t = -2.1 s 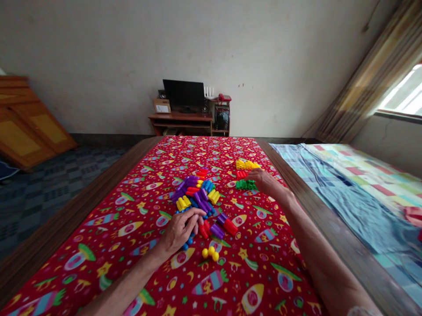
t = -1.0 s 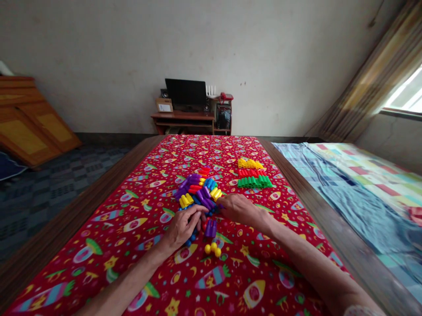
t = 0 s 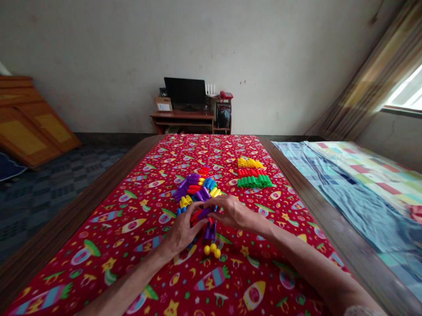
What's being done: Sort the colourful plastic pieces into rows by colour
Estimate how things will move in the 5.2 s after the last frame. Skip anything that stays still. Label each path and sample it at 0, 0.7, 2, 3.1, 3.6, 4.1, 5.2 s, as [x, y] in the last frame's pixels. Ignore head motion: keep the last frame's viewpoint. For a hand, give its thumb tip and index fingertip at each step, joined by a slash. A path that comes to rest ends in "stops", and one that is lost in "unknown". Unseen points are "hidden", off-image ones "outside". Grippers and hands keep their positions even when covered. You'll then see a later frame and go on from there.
red plastic piece: [196, 217] [197, 214] [202, 216] [246, 168] hidden hidden hidden
purple plastic piece: [204, 213] [244, 203] [248, 196] stops
left hand: [207, 218]/[204, 206] [202, 215]/[203, 197] [207, 220]/[204, 202] [201, 214]/[208, 209] [202, 215]/[209, 214] [201, 216]/[210, 217] [195, 207]/[200, 213]
right hand: [210, 214]/[201, 209] [248, 206]/[245, 205] [207, 217]/[207, 220] [245, 171]/[241, 168] [234, 168]/[232, 172] [208, 171]/[198, 175] [206, 213]/[188, 206]

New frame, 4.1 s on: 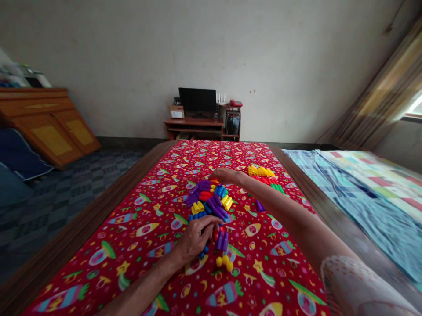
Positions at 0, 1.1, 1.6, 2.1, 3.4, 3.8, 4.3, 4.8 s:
red plastic piece: [206, 196] [206, 196] [206, 196] [206, 196] [230, 185] [228, 188] [280, 169] [275, 177]
left hand: [214, 224]/[222, 226] [209, 215]/[213, 221] [213, 220]/[219, 222] [210, 219]/[218, 218] [228, 180]/[228, 184] [227, 179]/[228, 179] [220, 180]/[219, 181] [215, 181]/[216, 180]
right hand: [219, 178]/[209, 181] [220, 221]/[203, 213] [268, 179]/[260, 170] unknown

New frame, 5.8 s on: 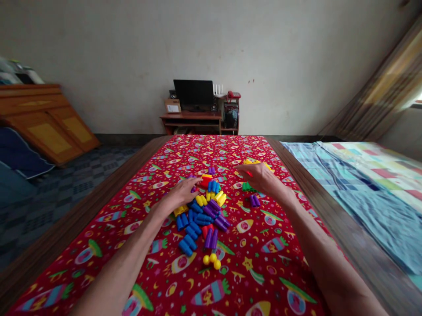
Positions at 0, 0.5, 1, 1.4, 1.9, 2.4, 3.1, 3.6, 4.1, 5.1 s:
red plastic piece: hidden [188, 195] [191, 187] [205, 176] [218, 182] [220, 181] [262, 169] [264, 174] hidden hidden
red plastic piece: [205, 183] [205, 183] [205, 183] [205, 183] [205, 183] [205, 183] [205, 183] [205, 183] [203, 184] [256, 160]
left hand: [197, 190]/[203, 182] [191, 187]/[197, 181] [195, 190]/[197, 187] [212, 180]/[209, 176] [219, 178]/[219, 182] [221, 180]/[219, 186] [220, 184]/[221, 187] [198, 177]/[203, 175] [201, 184]/[202, 181] [212, 178]/[215, 171]
right hand: [243, 173]/[238, 178] [225, 196]/[223, 201] [217, 199]/[220, 201] [220, 182]/[213, 182] [217, 184]/[214, 173] [220, 187]/[214, 179] [260, 174]/[253, 164] [259, 172]/[254, 164] unknown

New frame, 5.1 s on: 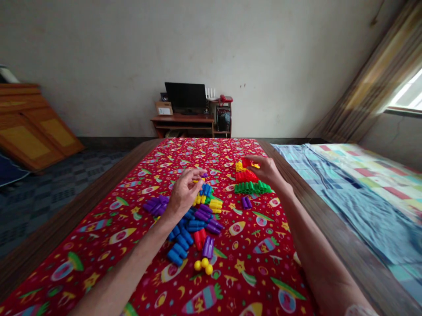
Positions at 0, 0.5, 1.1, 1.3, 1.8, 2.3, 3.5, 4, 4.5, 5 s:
red plastic piece: [247, 162] [259, 172] hidden hidden hidden hidden hidden hidden hidden hidden
blue plastic piece: [206, 190] [206, 190] [205, 191] [203, 186] [206, 194] [202, 192] [255, 200] [255, 199] [256, 202] [254, 227]
left hand: [203, 181]/[206, 174] [194, 178]/[198, 174] [208, 195]/[209, 185] [205, 185]/[202, 192] [211, 185]/[211, 180] [205, 186]/[206, 178] [213, 210]/[217, 202] [206, 202]/[208, 196] stops
right hand: [247, 168]/[241, 160] [260, 175]/[252, 166] [249, 168]/[241, 164] [228, 183]/[218, 179] [215, 190]/[211, 191] [202, 203]/[197, 187] [263, 206]/[259, 209] [245, 209]/[245, 216] [260, 208]/[253, 201] [254, 232]/[248, 225]

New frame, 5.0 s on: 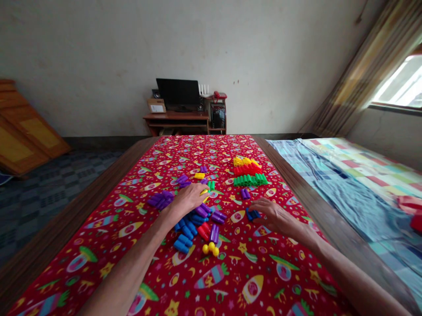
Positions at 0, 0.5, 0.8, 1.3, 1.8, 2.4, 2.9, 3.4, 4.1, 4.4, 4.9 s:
purple plastic piece: [218, 217] [218, 217] [216, 217] [227, 191] [256, 194] [254, 194] [254, 194] hidden hidden hidden hidden
purple plastic piece: [204, 208] [204, 208] [204, 208] [205, 212] [206, 216] [217, 197] [221, 197] [247, 192] [248, 186] [248, 187] [247, 193]
left hand: [207, 193]/[209, 191] [207, 194]/[209, 191] [205, 192]/[209, 190] [205, 207]/[207, 201] [207, 207]/[203, 211] [216, 191]/[216, 192] [220, 193]/[220, 192] [246, 191]/[245, 191] [247, 189]/[247, 191] [250, 187]/[246, 189] [208, 176]/[211, 176]
right hand: [253, 218]/[247, 212] [247, 215]/[243, 209] [222, 218]/[219, 221] [235, 193]/[219, 190] [264, 193]/[252, 196] [260, 195]/[257, 196] [256, 198]/[254, 197] unknown

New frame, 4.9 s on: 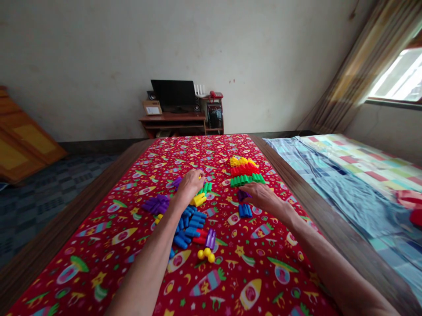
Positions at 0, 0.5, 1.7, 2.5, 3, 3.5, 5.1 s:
purple plastic piece: [202, 182] [203, 181] [254, 192] [252, 193] hidden hidden hidden
purple plastic piece: hidden hidden hidden [189, 182] [237, 192] [241, 179] [258, 193]
left hand: [204, 178]/[207, 178] [206, 186]/[206, 183] [193, 175]/[194, 172] [194, 175]/[194, 173] [235, 181]/[237, 175] [241, 179]/[240, 181] [205, 163]/[206, 168]
right hand: [246, 200]/[241, 194] [247, 189]/[245, 189] [257, 198]/[250, 192] [255, 191]/[247, 187] [232, 197]/[227, 180] [241, 184]/[241, 181] [265, 198]/[261, 195]

